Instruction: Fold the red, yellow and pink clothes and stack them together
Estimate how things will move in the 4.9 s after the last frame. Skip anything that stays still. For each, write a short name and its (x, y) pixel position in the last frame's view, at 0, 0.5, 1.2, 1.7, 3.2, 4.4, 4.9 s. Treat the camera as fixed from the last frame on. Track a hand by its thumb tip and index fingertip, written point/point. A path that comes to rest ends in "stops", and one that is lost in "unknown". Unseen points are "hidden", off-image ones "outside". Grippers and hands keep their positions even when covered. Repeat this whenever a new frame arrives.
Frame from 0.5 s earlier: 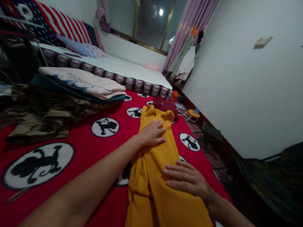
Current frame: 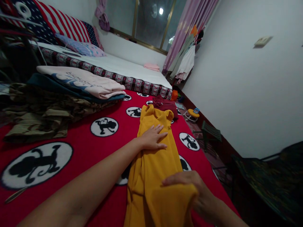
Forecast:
left hand: (167, 145)/(168, 133) (161, 126)/(161, 124) (162, 134)/(164, 134) (166, 143)/(167, 136) (167, 141)/(162, 128) (130, 172)/(136, 181) (131, 186)/(134, 196)
right hand: (177, 186)/(162, 180) (166, 154)/(163, 146) (172, 181)/(161, 176) (173, 125)/(173, 123) (151, 105)/(151, 106) (190, 188)/(179, 182) (187, 188)/(174, 179)

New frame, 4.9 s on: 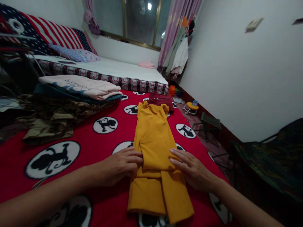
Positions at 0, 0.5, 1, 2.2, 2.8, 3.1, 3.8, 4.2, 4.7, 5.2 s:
mustard yellow top: (156, 151) (150, 159) (153, 128) (151, 129) (153, 122) (153, 122) (150, 106) (162, 132) (165, 132) (167, 135)
left hand: (132, 169)/(136, 177) (125, 187)/(128, 187) unknown
right hand: (183, 169)/(170, 162) (170, 188)/(160, 184) (164, 127)/(169, 120) (160, 117)/(165, 113) (147, 142)/(146, 131) (155, 141)/(148, 130) (174, 104)/(169, 105) (186, 132)/(187, 129) (140, 133)/(140, 124) (133, 147)/(128, 145)

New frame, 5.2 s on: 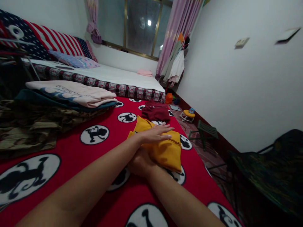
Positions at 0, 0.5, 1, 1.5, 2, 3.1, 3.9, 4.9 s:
mustard yellow top: (162, 146) (161, 145) (156, 144) (162, 143) (156, 143) (153, 110) (153, 110) (155, 105)
left hand: (171, 138)/(173, 130) (150, 131)/(151, 124) (130, 124)/(130, 123) (151, 134)/(151, 127) (151, 140)/(147, 131) (119, 125)/(119, 122) stops
right hand: (123, 161)/(118, 158) (142, 145)/(135, 143) (130, 151)/(131, 150) (148, 136)/(144, 135) (170, 141)/(172, 147) (165, 99)/(168, 97) (159, 107)/(168, 103) (144, 113)/(146, 105)

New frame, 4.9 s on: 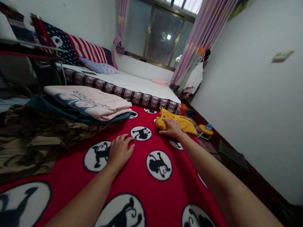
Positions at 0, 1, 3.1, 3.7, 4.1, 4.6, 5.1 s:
pale pink printed sweatshirt: (91, 102) hidden outside (131, 222) (127, 220) outside (175, 180)
left hand: (133, 144)/(133, 140) (139, 149)/(135, 139) unknown
right hand: (161, 130)/(164, 120) (153, 153)/(159, 143) (203, 152)/(181, 148) (147, 179)/(152, 156) (140, 184)/(147, 160) (134, 210)/(133, 177) (254, 160)/(291, 154)

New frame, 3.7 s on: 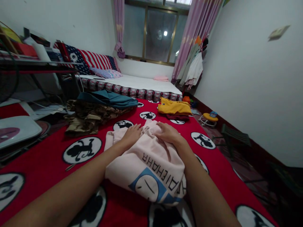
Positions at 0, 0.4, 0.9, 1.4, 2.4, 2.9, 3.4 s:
pale pink printed sweatshirt: (147, 163) (144, 162) (142, 165) (168, 127) (165, 135) (162, 133) (157, 153)
left hand: (141, 134)/(143, 128) (141, 134)/(142, 128) (141, 134)/(143, 130) (137, 123)/(137, 121) (141, 134)/(145, 125) (120, 96)/(123, 98) (155, 127)/(153, 131)
right hand: (153, 134)/(156, 124) (149, 135)/(153, 126) (147, 145)/(144, 131) (207, 103)/(223, 95) (181, 115)/(174, 103) (173, 129)/(167, 123) (160, 136)/(155, 129)

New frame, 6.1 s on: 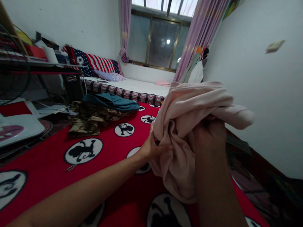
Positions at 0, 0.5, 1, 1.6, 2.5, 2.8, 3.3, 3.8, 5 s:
pale pink printed sweatshirt: (185, 129) (162, 128) (150, 142) (145, 130) (151, 146) (150, 152) (148, 153) (149, 151) (139, 171)
left hand: (173, 148)/(161, 124) (139, 101)/(134, 96) (142, 138)/(140, 127) (120, 120)/(121, 116) (140, 139)/(145, 135) (140, 139)/(145, 134) (141, 138)/(145, 134) (141, 138)/(145, 134) (77, 177)/(77, 179)
right hand: (210, 105)/(207, 113) (219, 101)/(216, 101) (155, 123)/(157, 118) (154, 138)/(151, 139) (138, 160)/(139, 160) (193, 143)/(192, 140) (180, 137)/(180, 132) (164, 158)/(163, 144) outside/(203, 215)

